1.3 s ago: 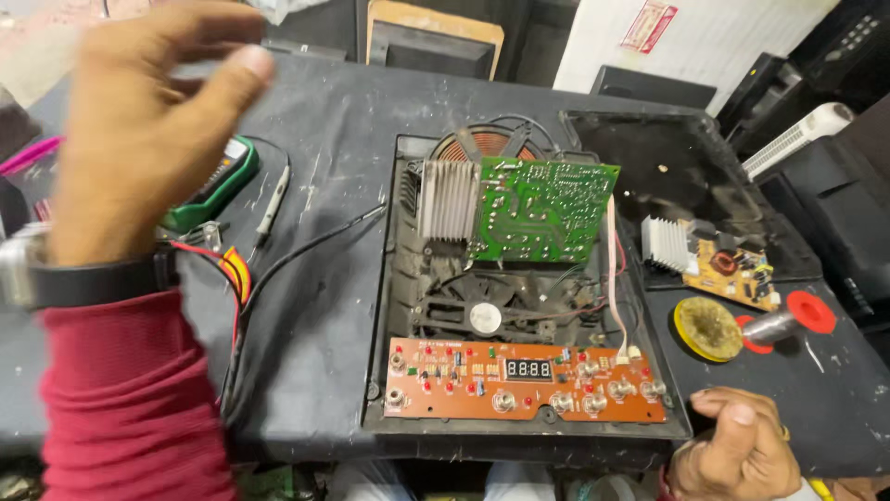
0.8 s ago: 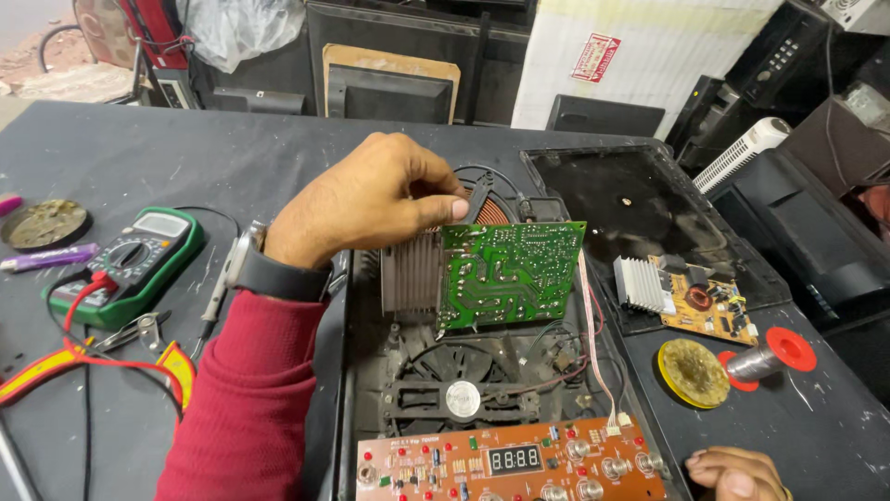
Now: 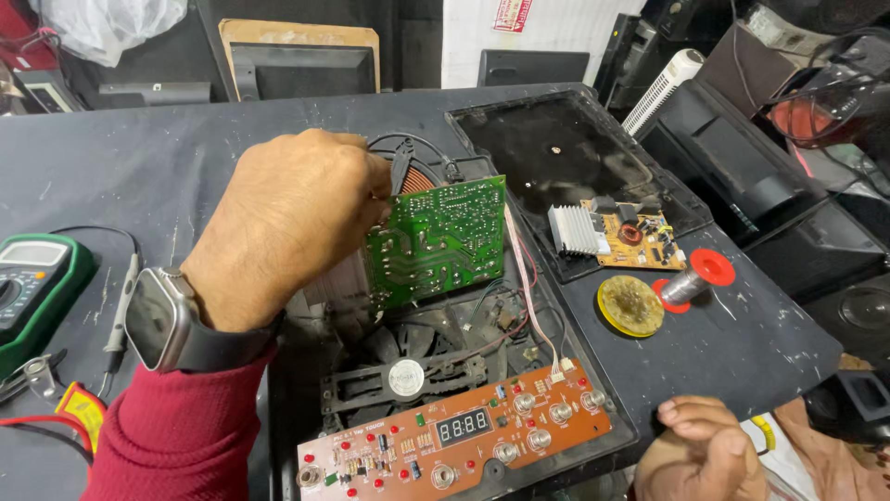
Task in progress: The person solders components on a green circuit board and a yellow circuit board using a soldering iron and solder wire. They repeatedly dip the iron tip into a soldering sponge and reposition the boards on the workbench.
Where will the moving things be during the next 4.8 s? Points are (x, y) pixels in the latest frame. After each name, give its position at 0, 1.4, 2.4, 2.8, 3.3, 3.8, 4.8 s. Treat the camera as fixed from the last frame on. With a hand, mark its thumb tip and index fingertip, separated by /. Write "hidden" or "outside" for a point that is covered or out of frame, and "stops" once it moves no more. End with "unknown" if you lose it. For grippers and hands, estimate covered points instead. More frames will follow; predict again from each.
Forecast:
green-backed bright yellow circuit board with dusty heatsink: (417, 246) (391, 238) (413, 251) (403, 246) (393, 240) (387, 241) (385, 242)
yellow-handled soldering iron: hidden outside (763, 332) (682, 293) (580, 245) (558, 244) (558, 242)
left hand: (375, 204)/(366, 197) (354, 203)/(359, 191) (358, 200)/(361, 196) (354, 201)/(362, 196) (366, 209)/(362, 191) (373, 213)/(365, 191) (374, 211)/(368, 187)
right hand: (731, 437)/(680, 433) outside (736, 314)/(733, 317) (851, 245)/(822, 239) (588, 255)/(576, 234) (559, 252)/(550, 232) (559, 244)/(551, 231)

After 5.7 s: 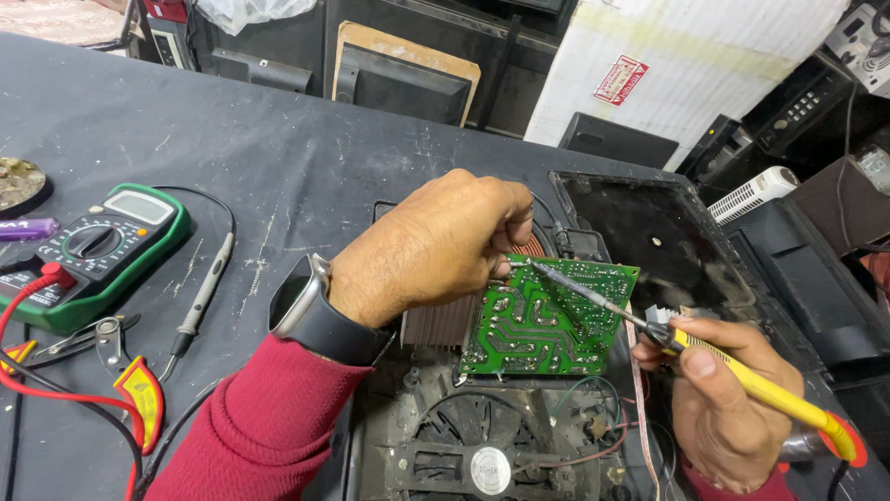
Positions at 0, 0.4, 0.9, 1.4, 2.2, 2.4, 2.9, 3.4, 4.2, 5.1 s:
yellow-handled soldering iron: (693, 347) (689, 355) (684, 361) (693, 356) (672, 353) (672, 349) (705, 367) (634, 405) (624, 399) (618, 397)
left hand: (504, 266)/(512, 242) (509, 265)/(512, 242) (502, 260)/(512, 241) (507, 255)/(517, 237) (485, 276)/(493, 253) (492, 272)/(496, 255) (488, 227)/(503, 225) (485, 217)/(500, 219) (479, 226)/(509, 219) (476, 228)/(502, 221)
right hand: (704, 353)/(681, 333) (689, 365)/(679, 342) (679, 372)/(678, 346) (696, 364)/(685, 343) (662, 360)/(658, 326) (670, 359)/(660, 325) (738, 400)/(714, 371) (605, 414)/(637, 379) (598, 402)/(629, 365) (593, 393)/(628, 356)

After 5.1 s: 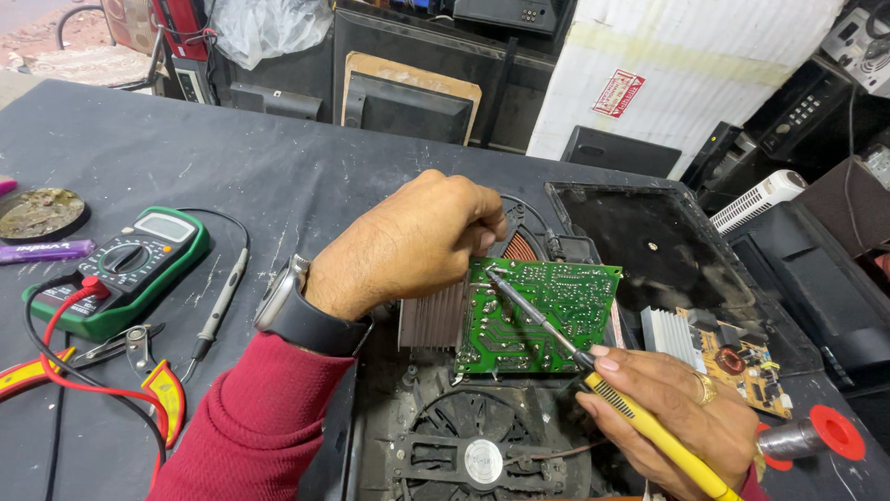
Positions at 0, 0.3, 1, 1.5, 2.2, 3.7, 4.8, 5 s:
green-backed bright yellow circuit board with dusty heatsink: (512, 317) (513, 317) (513, 317) (512, 317) (529, 327) (532, 321) stops
yellow-handled soldering iron: (608, 394) (603, 397) (594, 396) (599, 404) (758, 386) hidden outside outside
left hand: (470, 238)/(494, 231) (497, 251)/(498, 244) (480, 271)/(505, 256) (450, 244)/(486, 231) (483, 290)/(467, 280) (179, 351)/(168, 341) (500, 374)/(456, 358) (634, 352)/(599, 317)
right hand: (587, 392)/(614, 353) (578, 391)/(601, 359) (574, 391)/(592, 359) (576, 398)/(603, 371) (711, 382)/(762, 355) unknown

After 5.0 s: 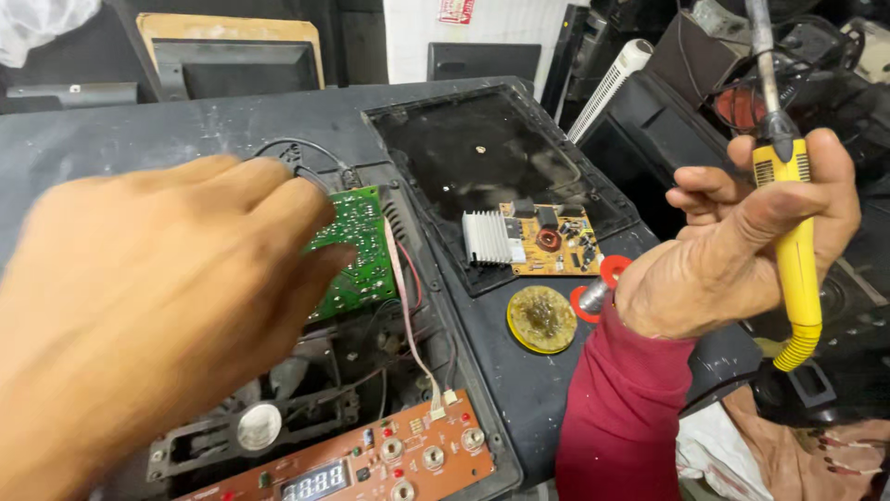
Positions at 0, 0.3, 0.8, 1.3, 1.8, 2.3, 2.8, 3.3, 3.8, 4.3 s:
green-backed bright yellow circuit board with dusty heatsink: (348, 257) (348, 257) (348, 257) (348, 257) (348, 257) (348, 257) (348, 257) (272, 261) (312, 335) (290, 369)
green-backed tan-yellow circuit board with silver heatsink: (535, 239) (535, 239) (545, 238) (463, 310) (438, 352) (487, 367) (487, 377) (477, 345) (596, 365) (610, 378)
yellow-handled soldering iron: (783, 174) (863, 196) (854, 183) (657, 161) (580, 196) (657, 250) (663, 268) (662, 238) hidden hidden
left hand: (336, 258)/(285, 232) (470, 228)/(489, 190) (496, 241)/(525, 177) (354, 347)/(331, 350) (313, 428)/(294, 424) outside/(329, 457) outside/(315, 464) (167, 314)/(62, 193) (170, 410)/(159, 365) (160, 459)/(152, 442)
right hand: (797, 217)/(820, 153) (853, 244)/outside (834, 225)/(886, 174) (672, 190)/(674, 120) (568, 230)/(588, 163) (662, 310)/(670, 210) (671, 329)/(670, 220) (634, 250)/(673, 195) (710, 278)/(716, 239) (701, 330)/(759, 268)

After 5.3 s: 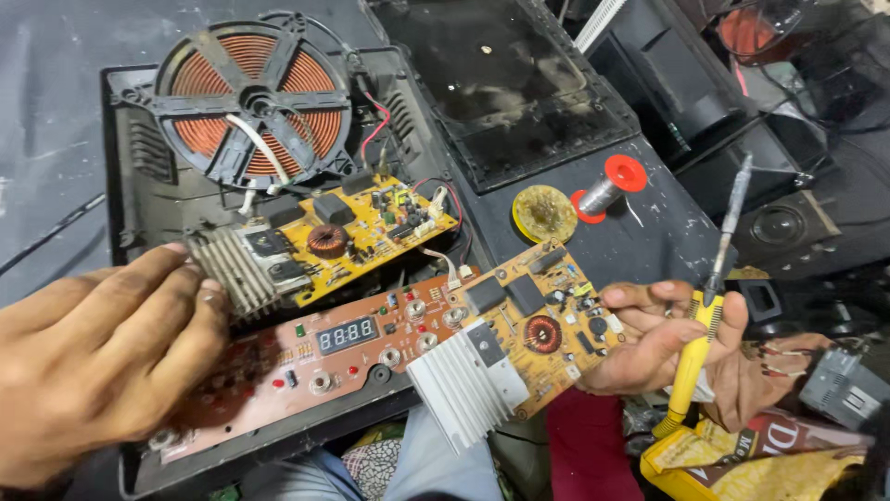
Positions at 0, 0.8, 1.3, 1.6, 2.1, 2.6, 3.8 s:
green-backed bright yellow circuit board with dusty heatsink: (317, 245) (320, 248) (320, 252) (317, 254) (318, 252) (299, 245) (322, 252)
green-backed tan-yellow circuit board with silver heatsink: (517, 341) (522, 321) (512, 327) (504, 339) (534, 335) (606, 347) (517, 340)
yellow-handled soldering iron: (705, 317) (674, 294) (672, 300) (678, 309) (689, 308) (734, 307) (674, 303)
left hand: (187, 310)/(204, 283) (265, 391)/(227, 306) (252, 404)/(215, 316) (245, 391)/(212, 318) (262, 391)/(223, 314) (280, 402)/(224, 318) (458, 473)/(439, 428)
right hand: (712, 333)/(738, 305) (669, 309)/(690, 290) (674, 312)/(703, 285) (682, 324)/(704, 291) (672, 332)/(712, 305) (705, 320)/(730, 287) (676, 313)/(701, 286)

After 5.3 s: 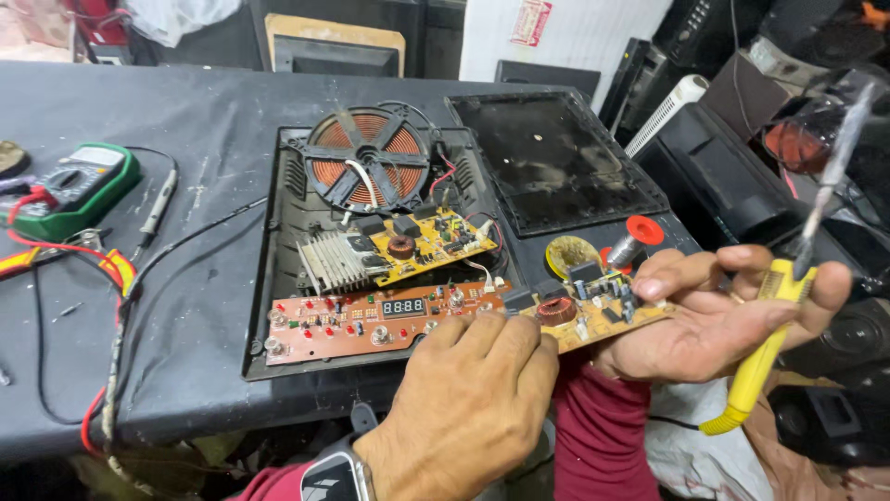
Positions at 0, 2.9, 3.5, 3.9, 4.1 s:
green-backed tan-yellow circuit board with silver heatsink: (577, 313) (454, 176) (439, 175) stops
yellow-handled soldering iron: (786, 285) hidden (617, 119) (569, 149) (569, 153)
left hand: (539, 380)/(543, 340) (457, 139)/(441, 162) (423, 141)/(434, 164) (420, 138)/(425, 163) (418, 137)/(420, 161)
right hand: (800, 319)/(824, 269) (480, 97)/(534, 68) (644, 109)/(606, 119) (581, 139)/(564, 144) (578, 143)/(562, 142)

